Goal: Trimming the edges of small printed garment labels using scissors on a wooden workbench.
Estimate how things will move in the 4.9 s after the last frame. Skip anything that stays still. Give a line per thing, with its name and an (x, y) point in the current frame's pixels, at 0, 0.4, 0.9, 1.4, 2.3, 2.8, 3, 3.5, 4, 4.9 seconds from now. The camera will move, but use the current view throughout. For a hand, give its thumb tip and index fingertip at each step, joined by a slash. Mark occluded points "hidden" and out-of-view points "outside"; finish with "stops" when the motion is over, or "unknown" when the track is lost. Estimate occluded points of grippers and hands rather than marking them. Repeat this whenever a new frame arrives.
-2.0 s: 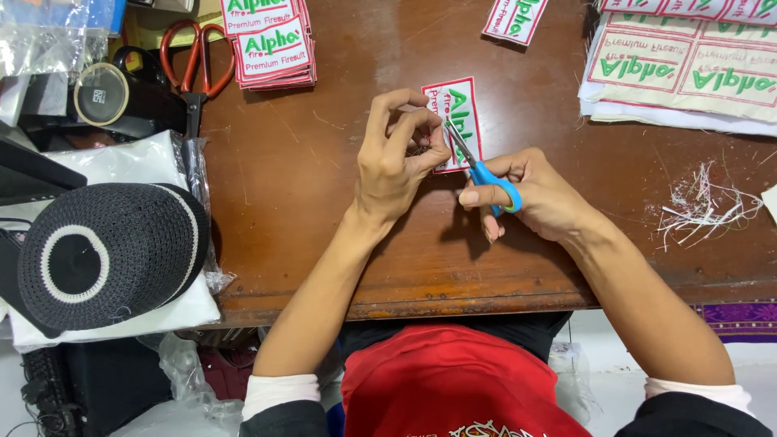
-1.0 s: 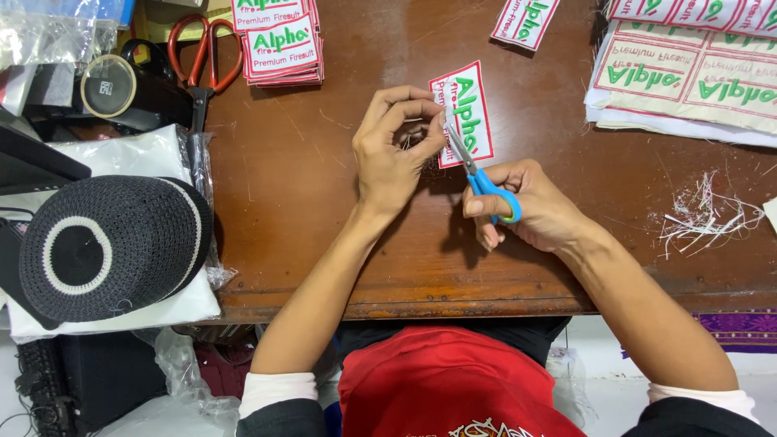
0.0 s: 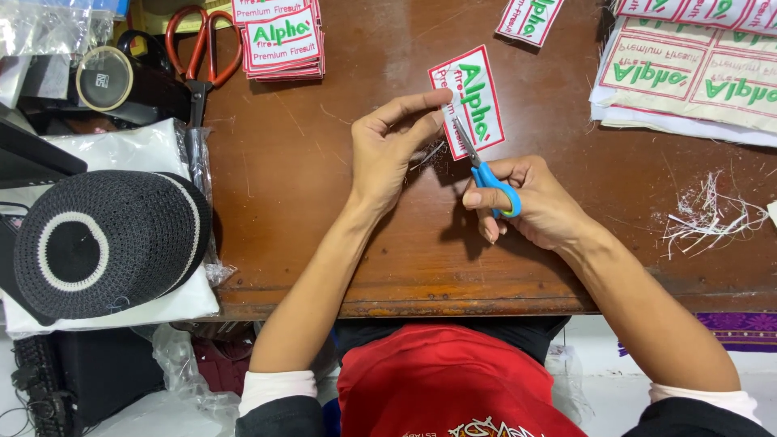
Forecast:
white Alpha label with red border: (467, 103) (473, 109) (474, 112) (475, 112) (475, 109) (474, 116) (473, 117) (470, 121) (473, 127) (470, 118)
left hand: (451, 115)/(446, 94) (458, 127)/(451, 95) (457, 127)/(452, 97) (454, 126)/(453, 95) (445, 131)/(454, 106) (452, 132)/(453, 100) (452, 132)/(449, 98) (448, 135)/(448, 103) (446, 140)/(454, 108) (445, 128)/(450, 97)
right hand: (464, 199)/(469, 203) (464, 203)/(469, 205) (465, 203)/(470, 205) (467, 200)/(472, 204) (473, 196)/(472, 202) (466, 198)/(470, 200) (460, 204)/(466, 200) (445, 201)/(462, 192) (459, 188)/(478, 177) (465, 207)/(474, 207)

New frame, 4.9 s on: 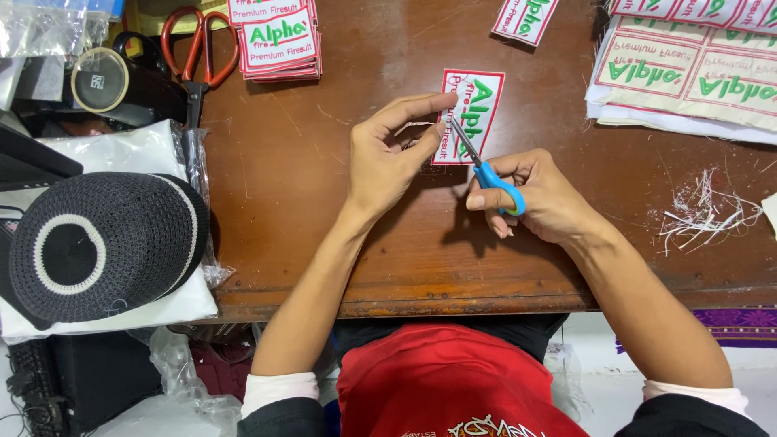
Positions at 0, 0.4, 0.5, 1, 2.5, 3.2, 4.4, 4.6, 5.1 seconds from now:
white Alpha label with red border: (469, 117) (472, 119) (473, 119) (471, 116) (492, 141) (500, 139) (490, 144) (503, 136) (498, 138)
small blue-handled scissors: (482, 170) (483, 170) (483, 170) (483, 167) (522, 140) (532, 134) (514, 142) (535, 131) (539, 128)
left hand: (444, 127)/(449, 95) (449, 127)/(454, 96) (449, 127)/(454, 97) (448, 126)/(451, 97) (481, 143)/(478, 129) (469, 144)/(471, 131) (460, 155)/(458, 147) (434, 140)/(435, 142) (471, 147)/(470, 134)
right hand: (465, 205)/(473, 205) (464, 202)/(472, 204) (464, 201)/(473, 202) (467, 198)/(475, 203) (494, 150)/(519, 130) (493, 146)/(519, 128) (492, 152)/(519, 132) (498, 143)/(525, 125) (488, 140)/(515, 124)

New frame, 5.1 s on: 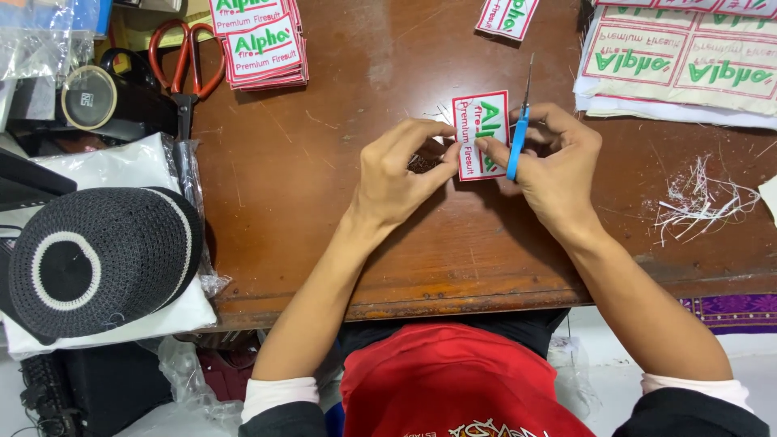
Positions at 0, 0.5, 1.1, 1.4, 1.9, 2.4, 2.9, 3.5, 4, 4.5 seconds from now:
white Alpha label with red border: (482, 136) (482, 135) (466, 113) (458, 100) (457, 99) (457, 96) (457, 93) (464, 114) (475, 119) (469, 134)
small blue-handled scissors: (522, 124) (522, 125) (571, 126) (485, 170) (472, 171) (470, 169) (469, 168) (574, 114) (548, 112) (535, 117)
left hand: (457, 146)/(454, 133) (454, 149)/(450, 144) (446, 133)/(441, 132) (435, 120)/(433, 114) (435, 121)/(430, 113) (432, 119)/(428, 111) (432, 118)/(430, 109) (440, 136)/(438, 136) (414, 161)/(425, 143) (461, 153)/(455, 119)
right hand: (472, 139)/(499, 121) (468, 141)/(497, 122) (514, 117)/(560, 100) (465, 205)/(468, 207) (462, 197)/(462, 211) (458, 197)/(463, 208) (456, 194)/(462, 205) (502, 121)/(535, 113) (496, 127)/(519, 121) (476, 138)/(501, 125)

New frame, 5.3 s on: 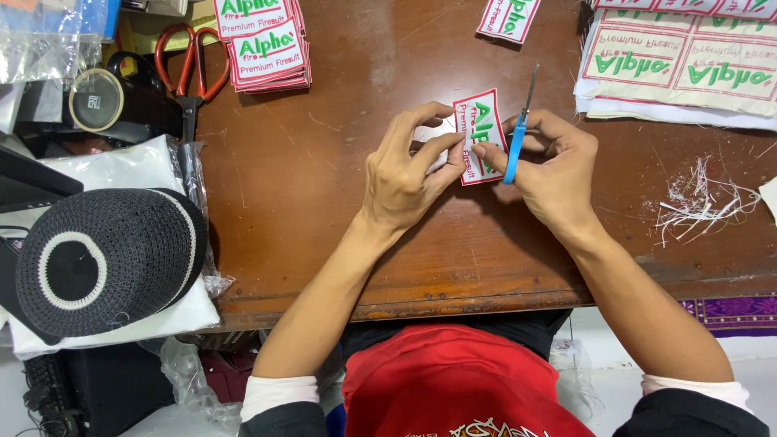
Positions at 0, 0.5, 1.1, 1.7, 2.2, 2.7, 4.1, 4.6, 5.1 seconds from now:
white Alpha label with red border: (481, 137) (480, 133) (458, 117) (458, 114) (456, 113) (457, 112) (460, 133) stops
small blue-handled scissors: (520, 127) (521, 127) (544, 120) (479, 167) (478, 167) (479, 165) (512, 134) (507, 137) (512, 132)
left hand: (452, 136)/(456, 139) (454, 145)/(453, 137) (436, 133)/(438, 134) (434, 130)/(439, 123) (432, 128)/(436, 124) (432, 128)/(437, 124) (435, 132)/(423, 112) (428, 122)/(429, 115) (432, 124)/(433, 122)
right hand: (479, 141)/(499, 129) (473, 143)/(499, 129) (498, 151)/(513, 144) (463, 199)/(465, 199) (462, 197)/(469, 202) (462, 197)/(468, 199) (480, 159)/(489, 152) (475, 157)/(482, 154) (478, 152)/(483, 149)

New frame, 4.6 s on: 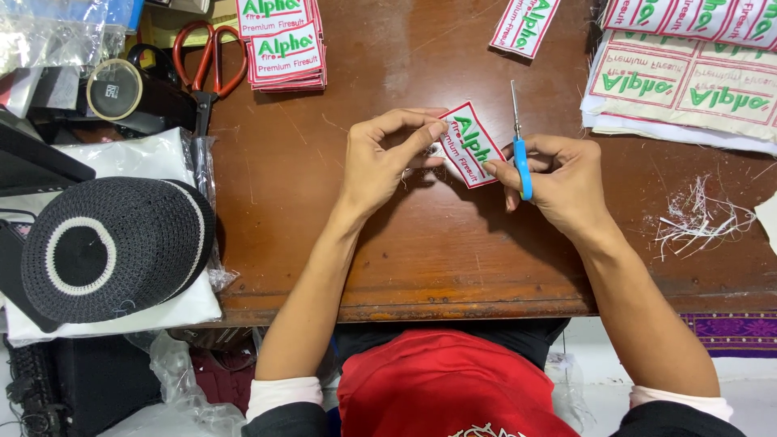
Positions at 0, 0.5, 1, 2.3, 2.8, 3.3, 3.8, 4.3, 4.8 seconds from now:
white Alpha label with red border: (467, 144) (469, 143) (471, 142) (479, 135) (486, 153) (486, 148) (475, 171) stops
small blue-handled scissors: (518, 146) (523, 141) (524, 140) (486, 179) (535, 139) (538, 136) (533, 137) (525, 136) (520, 138)
left hand: (444, 128)/(445, 121) (448, 129)/(447, 128) (451, 135)/(448, 129) (446, 131)/(448, 126) (453, 146)/(456, 143) (434, 162)/(428, 136) (465, 161)/(448, 96) (483, 157)/(484, 147) (476, 153)/(476, 155)
right hand: (487, 163)/(494, 161) (489, 159)/(495, 156) (489, 157)/(496, 154) (466, 222)/(474, 209) (501, 164)/(512, 158) (503, 159)/(515, 156) (497, 162)/(503, 150) (494, 158)/(497, 155) (489, 158)/(490, 156)

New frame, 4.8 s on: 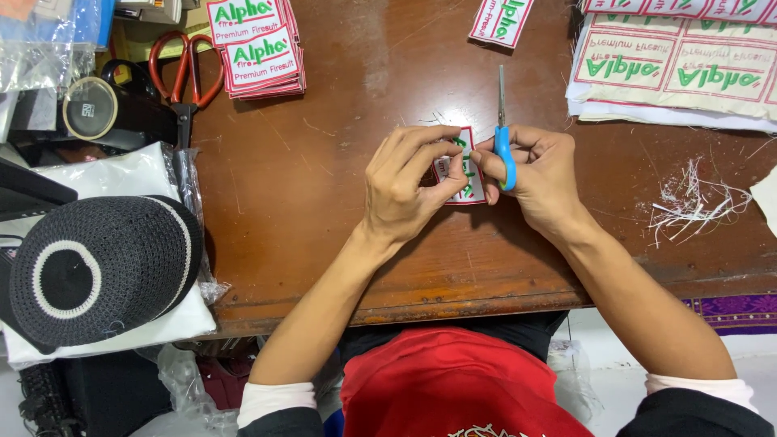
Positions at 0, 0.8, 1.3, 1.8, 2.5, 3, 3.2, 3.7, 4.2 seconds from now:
white Alpha label with red border: (459, 165) (457, 167) (431, 152) (428, 151) (444, 156) (456, 158) (457, 152) (456, 158) (451, 140)
small blue-handled scissors: (503, 132) (502, 132) (487, 178) (474, 174) (538, 122) (520, 123) (527, 120) (515, 131) (534, 142)
left hand: (456, 151)/(456, 154) (456, 159)/(454, 150) (428, 143)/(427, 135) (428, 143)/(425, 137) (435, 145)/(433, 137) (439, 140)/(437, 133) (436, 143)/(419, 101) (446, 144)/(447, 138) (431, 127)/(435, 126)
right hand: (472, 155)/(474, 153) (471, 156)/(473, 153) (468, 220)/(478, 210) (459, 213)/(469, 208) (474, 144)/(503, 128) (475, 147)/(496, 133) (480, 140)/(503, 129) (473, 143)/(495, 129) (491, 173)/(503, 173)

